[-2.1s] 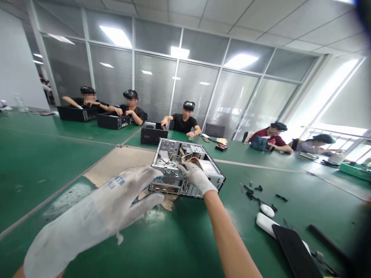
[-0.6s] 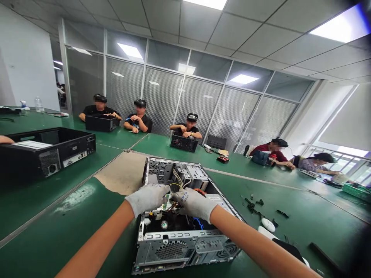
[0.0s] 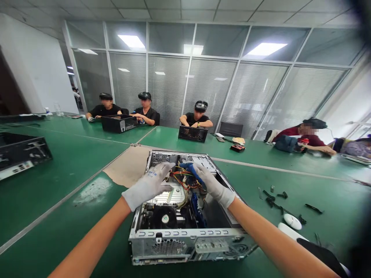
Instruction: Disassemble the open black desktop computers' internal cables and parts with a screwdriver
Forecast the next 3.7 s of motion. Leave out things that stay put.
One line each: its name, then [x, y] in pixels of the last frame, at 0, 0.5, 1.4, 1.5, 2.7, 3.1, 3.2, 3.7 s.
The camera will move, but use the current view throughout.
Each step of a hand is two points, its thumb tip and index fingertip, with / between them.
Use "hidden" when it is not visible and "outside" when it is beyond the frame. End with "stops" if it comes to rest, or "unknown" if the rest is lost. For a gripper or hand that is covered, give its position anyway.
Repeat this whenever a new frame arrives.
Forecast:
left hand: [172, 186]/[175, 166] [172, 188]/[172, 172] [162, 171]/[166, 167] [159, 168]/[164, 165] [163, 167]/[169, 166] [170, 174]/[174, 162] [168, 171]/[177, 162] [168, 169]/[174, 168]
right hand: [187, 168]/[182, 167] [182, 173]/[180, 176] [189, 160]/[195, 173] [185, 162]/[194, 175] [175, 177]/[183, 186] [188, 166]/[199, 182] [191, 164]/[199, 181] [175, 179]/[178, 171]

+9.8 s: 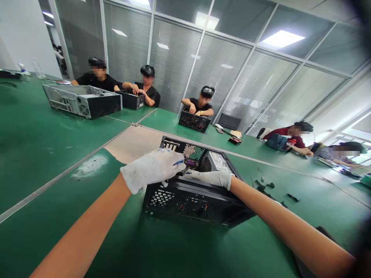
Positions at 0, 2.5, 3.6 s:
left hand: [171, 165]/[177, 168] [180, 169]/[190, 170] [185, 170]/[191, 166]
right hand: [190, 178]/[181, 180] [183, 183]/[182, 182] [184, 177]/[180, 172]

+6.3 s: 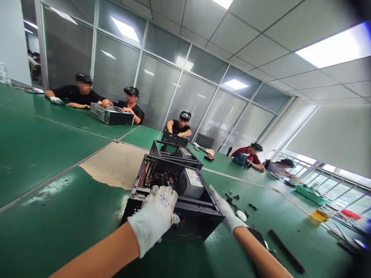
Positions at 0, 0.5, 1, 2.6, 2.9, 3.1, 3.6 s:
black desktop case with red interior: [142, 198] [76, 198] [49, 143] hidden hidden hidden hidden
black open desktop computer case: [176, 155] [176, 155] [173, 162] [178, 203] [178, 203] [179, 204] [180, 206]

